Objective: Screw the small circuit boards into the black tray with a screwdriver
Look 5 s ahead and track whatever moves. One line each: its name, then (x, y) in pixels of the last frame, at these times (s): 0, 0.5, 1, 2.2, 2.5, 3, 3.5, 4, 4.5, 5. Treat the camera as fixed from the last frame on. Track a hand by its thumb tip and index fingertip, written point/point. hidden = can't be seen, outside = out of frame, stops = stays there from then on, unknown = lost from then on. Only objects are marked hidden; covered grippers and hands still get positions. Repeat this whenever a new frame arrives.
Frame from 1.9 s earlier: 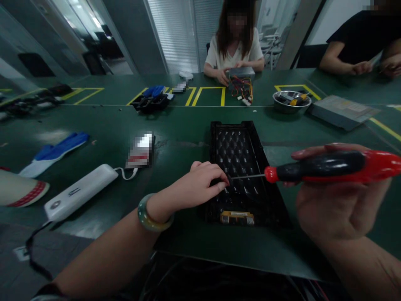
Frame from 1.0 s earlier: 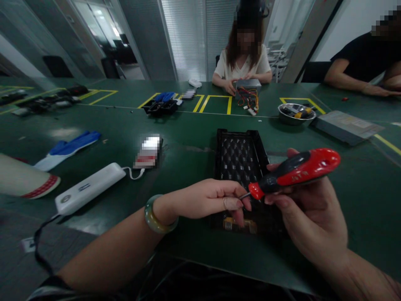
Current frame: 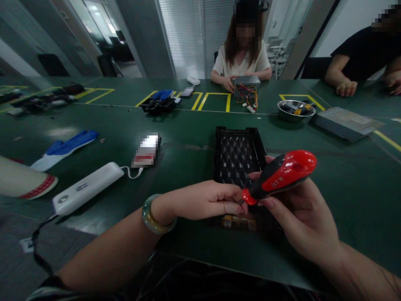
red and black screwdriver: (273, 180) (275, 186) (276, 189) (326, 167) (284, 172) (305, 163) (317, 164) (324, 164) (320, 161) (315, 165)
left hand: (241, 212)/(246, 214) (224, 215)/(224, 214) (225, 216)/(224, 214) (226, 214)/(224, 216) (228, 213)/(225, 214) (229, 209)/(235, 199) (235, 203)/(235, 197) (232, 197)/(236, 193) (239, 201)/(248, 203) (242, 200)/(248, 202)
right hand: (261, 200)/(265, 172) (265, 208)/(269, 166) (267, 209)/(264, 170) (303, 174)/(306, 152) (268, 180)/(269, 159) (292, 165)/(291, 152) (301, 163)/(302, 153) (308, 162)/(309, 154) (307, 160)/(304, 153) (304, 163)/(302, 148)

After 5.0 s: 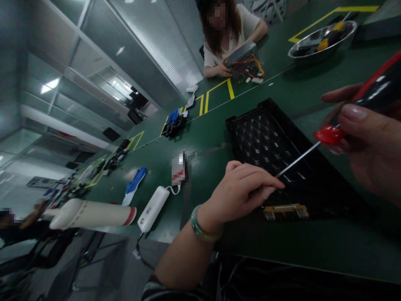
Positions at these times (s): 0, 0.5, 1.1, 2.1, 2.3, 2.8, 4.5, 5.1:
red and black screwdriver: (354, 112) (393, 101) (381, 100) (387, 130) (376, 136) (378, 165) (340, 141) (386, 103)
left hand: (272, 188)/(282, 187) (278, 192)/(283, 187) (299, 194)/(300, 198) (295, 195)/(297, 197) (292, 196)/(296, 199) (289, 201)/(299, 204) (285, 192)/(293, 191) (289, 192)/(292, 187)
right hand: (332, 118)/(326, 98) (358, 113)/(366, 87) (339, 119)/(340, 100) (338, 151)/(339, 134) (333, 157)/(326, 137) (330, 184)/(313, 154) (318, 163)/(308, 146) outside/(353, 81)

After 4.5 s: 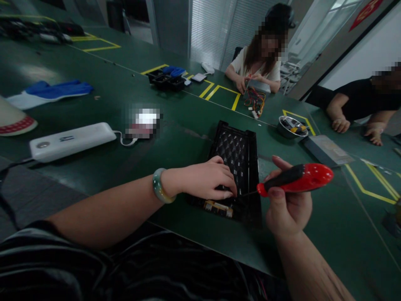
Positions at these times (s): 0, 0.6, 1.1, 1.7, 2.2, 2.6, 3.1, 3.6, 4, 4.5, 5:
red and black screwdriver: (285, 181) (310, 176) (322, 181) (326, 187) (325, 195) (319, 189) (304, 180) (306, 181) (306, 183) (309, 190) (311, 198)
left hand: (232, 196)/(236, 198) (234, 198)/(238, 195) (237, 198)/(237, 197) (238, 196)/(235, 196) (237, 205)/(238, 203) (236, 209)/(237, 208) (235, 208)/(235, 209) (233, 207)/(236, 210) (233, 207)/(235, 209) (233, 204)/(235, 205) (238, 210)/(238, 206)
right hand: (268, 187)/(269, 175) (323, 173)/(307, 158) (339, 180)/(318, 161) (338, 190)/(325, 169) (330, 199)/(325, 177) (320, 194)/(312, 175) (300, 183)/(291, 174) (301, 185)/(293, 173) (297, 187)/(292, 177) (296, 193)/(298, 177) (291, 201)/(302, 179)

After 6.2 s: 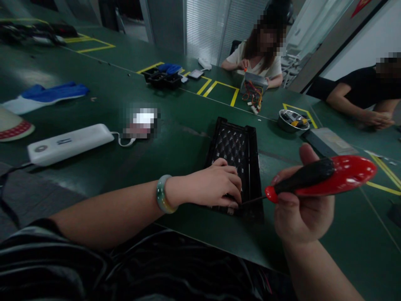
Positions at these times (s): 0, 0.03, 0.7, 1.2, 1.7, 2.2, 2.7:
red and black screwdriver: (306, 181) (304, 181) (305, 183) (307, 193) (350, 186) (253, 162) (238, 166)
left hand: (239, 208)/(239, 205) (239, 208)/(239, 205) (237, 207)/(238, 205) (238, 208)/(239, 205) (239, 210)/(238, 204) (245, 187)/(242, 185) (240, 176)/(233, 179)
right hand: (276, 192)/(298, 162) (276, 193)/(311, 165) (277, 194)/(282, 166) (289, 203)/(286, 177) (393, 194)/(393, 166) (251, 169)/(249, 154) (245, 169)/(233, 164)

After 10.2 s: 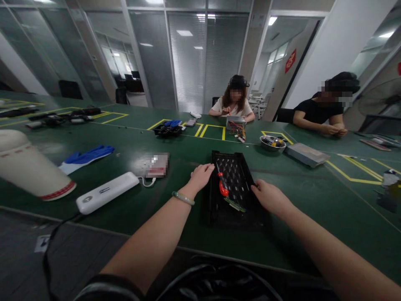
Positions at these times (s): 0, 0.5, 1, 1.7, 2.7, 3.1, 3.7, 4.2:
small yellow and green circuit board: (234, 205) (235, 203) (235, 201) (244, 185) (244, 186) (244, 184) (240, 185) (240, 188)
left hand: (214, 171)/(210, 167) (213, 166)/(212, 166) (214, 166)/(211, 166) (215, 167)/(212, 166) (230, 177)/(232, 168) (238, 189)/(241, 185) (240, 190)/(240, 185) (239, 185)/(239, 186)
right hand: (250, 186)/(254, 185) (241, 203)/(243, 203) (238, 204)/(237, 200) (247, 190)/(245, 184) (245, 190)/(243, 193) (244, 195)/(243, 190) stops

